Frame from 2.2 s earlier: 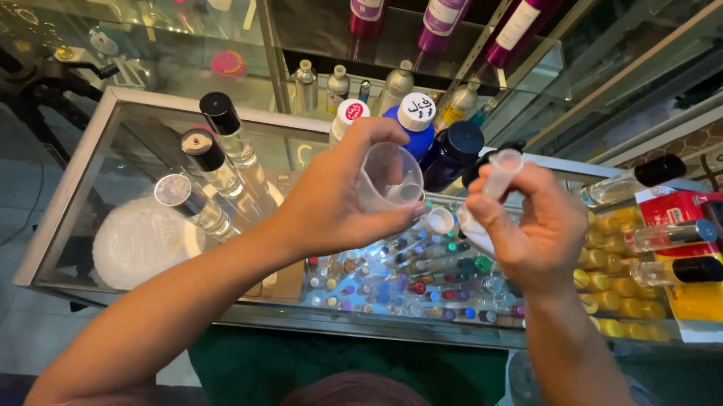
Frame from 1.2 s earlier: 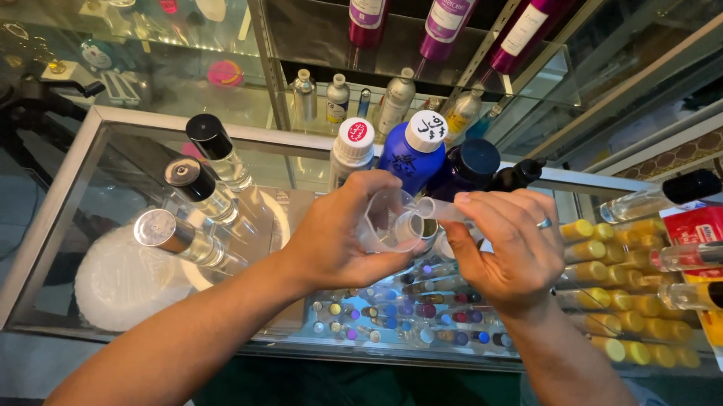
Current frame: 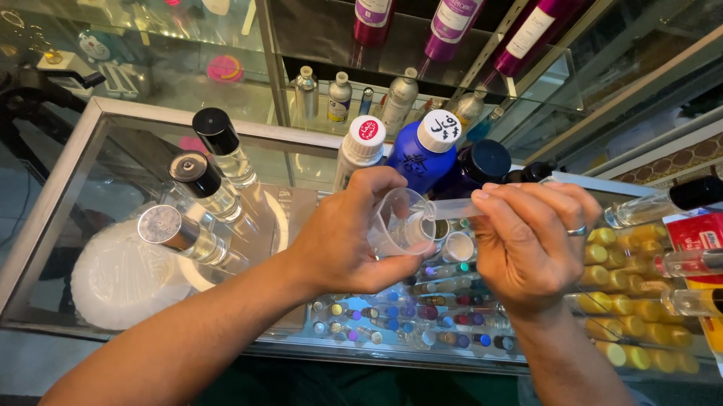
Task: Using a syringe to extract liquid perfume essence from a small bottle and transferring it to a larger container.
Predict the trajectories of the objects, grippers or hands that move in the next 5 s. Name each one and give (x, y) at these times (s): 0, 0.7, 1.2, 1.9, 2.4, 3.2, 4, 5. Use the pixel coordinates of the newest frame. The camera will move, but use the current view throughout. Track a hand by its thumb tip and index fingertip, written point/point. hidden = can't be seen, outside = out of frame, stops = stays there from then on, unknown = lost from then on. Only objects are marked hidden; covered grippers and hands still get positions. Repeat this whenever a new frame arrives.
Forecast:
narrow plastic graduated cylinder: (480, 206) (486, 204) (488, 204) (490, 204) (490, 204) (491, 204) (493, 204) (498, 205)

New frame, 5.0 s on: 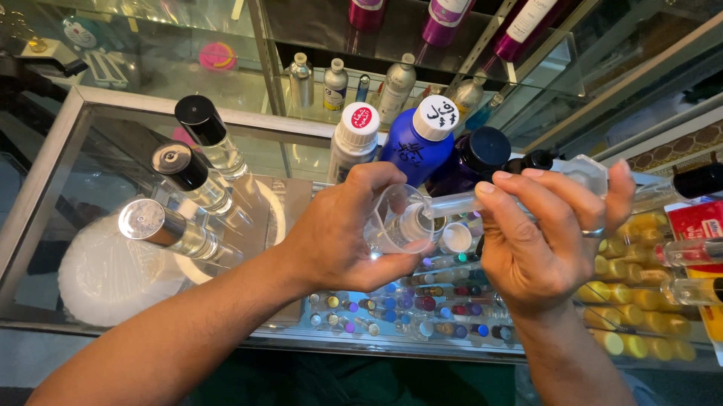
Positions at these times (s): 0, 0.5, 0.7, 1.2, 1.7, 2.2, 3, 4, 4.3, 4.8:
clear plastic measuring cup: (399, 221) (401, 222) (401, 222) (401, 224) (398, 219) (376, 191) (371, 190) (310, 193) (279, 202) (278, 204)
narrow plastic graduated cylinder: (497, 195) (502, 198) (500, 199) (497, 200) (486, 202) (491, 202) (439, 305) (425, 312) (419, 313) (416, 314)
left hand: (425, 251)/(400, 183) (422, 251)/(400, 185) (423, 250)/(401, 185) (422, 253)/(402, 187) (423, 252)/(400, 178) (413, 220)/(384, 153) (401, 217)/(375, 151) (360, 215)/(304, 151) (324, 212)/(263, 159) (333, 221)/(240, 174)
right hand: (479, 189)/(481, 187) (479, 191)/(486, 190) (472, 195)/(476, 192) (474, 196)/(481, 193) (472, 196)/(482, 187) (483, 201)/(511, 184) (426, 312)/(452, 294) (403, 327)/(410, 303) (402, 326)/(408, 308) (405, 325)/(407, 295)

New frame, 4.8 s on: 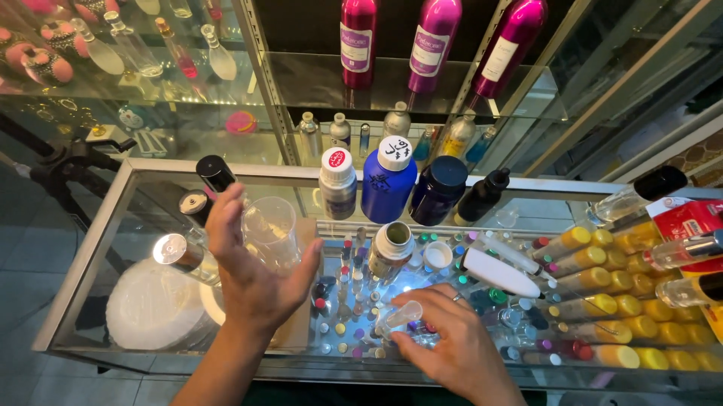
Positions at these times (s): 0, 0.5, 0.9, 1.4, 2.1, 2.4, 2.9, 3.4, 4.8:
small translucent bottle plug: (415, 259) (420, 255) (424, 252) (401, 216) (396, 237) stops
left hand: (316, 240)/(236, 205) (399, 274)/(388, 219) (412, 254)/(406, 216) (408, 259)/(391, 217) (401, 257)/(394, 222) (400, 257)/(391, 223) (402, 255)/(390, 226) (402, 256)/(386, 230) (405, 260)/(399, 226)
right hand: (393, 334)/(393, 306) (422, 275)/(421, 222) (426, 257)/(419, 223) (408, 224)/(395, 218) (393, 224)/(392, 214) (396, 221)/(393, 219) (395, 225)/(392, 219) (391, 224)/(390, 220) (438, 269)/(442, 246)

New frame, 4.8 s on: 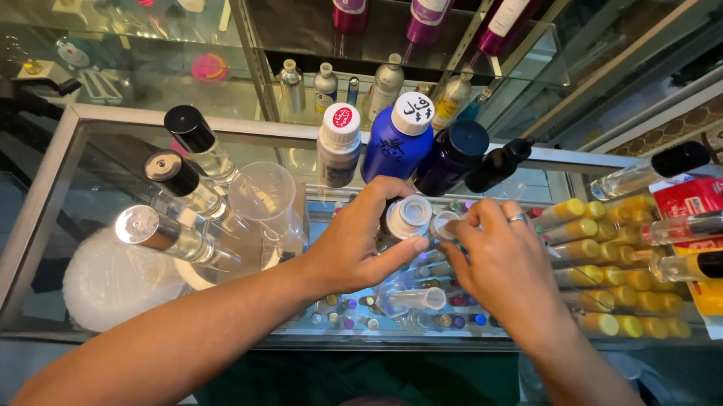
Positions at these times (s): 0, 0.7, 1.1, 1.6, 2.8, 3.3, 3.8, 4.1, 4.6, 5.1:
small aluminium bottle: (401, 226) (403, 223) (400, 226) (404, 225) (404, 227) (407, 228) (406, 227) (385, 222) (349, 214) (323, 196)
plain white screw cap: (445, 226) (429, 195) (406, 215) (410, 215) (411, 215) (413, 216) (414, 218) (391, 211) (351, 198) (320, 177)
left hand: (422, 240)/(414, 201) (425, 246)/(424, 197) (421, 241)/(429, 199) (420, 243)/(422, 207) (422, 244)/(425, 205) (423, 242)/(420, 208) (403, 248)/(407, 176) (392, 368)/(417, 228) (406, 389)/(448, 305) (406, 381)/(447, 296)
right hand: (445, 245)/(450, 220) (430, 223)/(437, 187) (440, 224)/(389, 206) (394, 239)/(410, 199) (398, 229)/(387, 190) (398, 234)/(396, 194) (423, 246)/(397, 195) (415, 228)/(408, 191) (357, 193)/(344, 182) (322, 179)/(302, 151)

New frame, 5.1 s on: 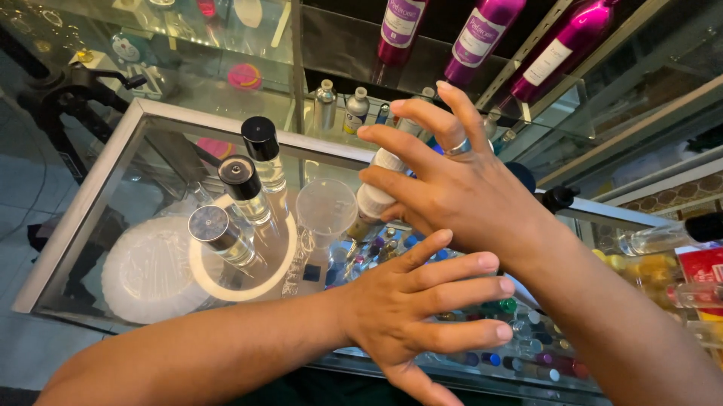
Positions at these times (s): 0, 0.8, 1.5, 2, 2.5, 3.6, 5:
small aluminium bottle: (366, 215) (336, 173) (333, 163) stops
plain white screw cap: (376, 198) (341, 157) (337, 146) (340, 140) stops
aluminium bottle with label: (387, 167) hidden hidden (382, 179) (384, 204) (455, 257) (440, 254)
white cap with red sticker: hidden hidden hidden (399, 148) (403, 175) (480, 242) (485, 245)
left hand: outside/(503, 332) outside/(502, 335) outside/(503, 325) outside/(495, 316) (462, 386)/(475, 278) (477, 277)/(471, 234) (479, 266)/(468, 240)
right hand: (382, 202)/(374, 175) (345, 174)/(333, 130) (339, 165)/(327, 125) (377, 166)/(395, 130) (393, 177)/(402, 165) (462, 273)/(476, 223) (468, 259)/(471, 227)

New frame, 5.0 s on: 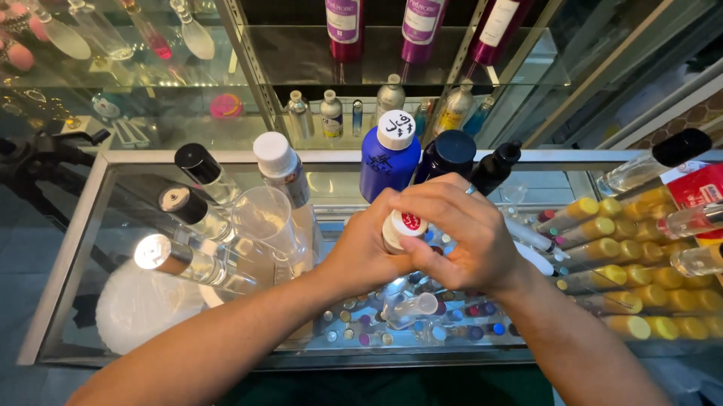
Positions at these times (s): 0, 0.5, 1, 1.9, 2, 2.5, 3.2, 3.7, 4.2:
white cap with red sticker: (409, 222) (411, 218) (407, 215) (410, 220) (412, 220) (407, 223) (409, 219) (409, 220) (459, 183)
left hand: (427, 243)/(413, 219) (436, 252)/(415, 214) (432, 249)/(412, 211) (434, 258)/(414, 218) (434, 260)/(416, 219) (423, 264)/(412, 220) (425, 256)/(412, 222) (426, 254)/(412, 221) (434, 260)/(414, 219)

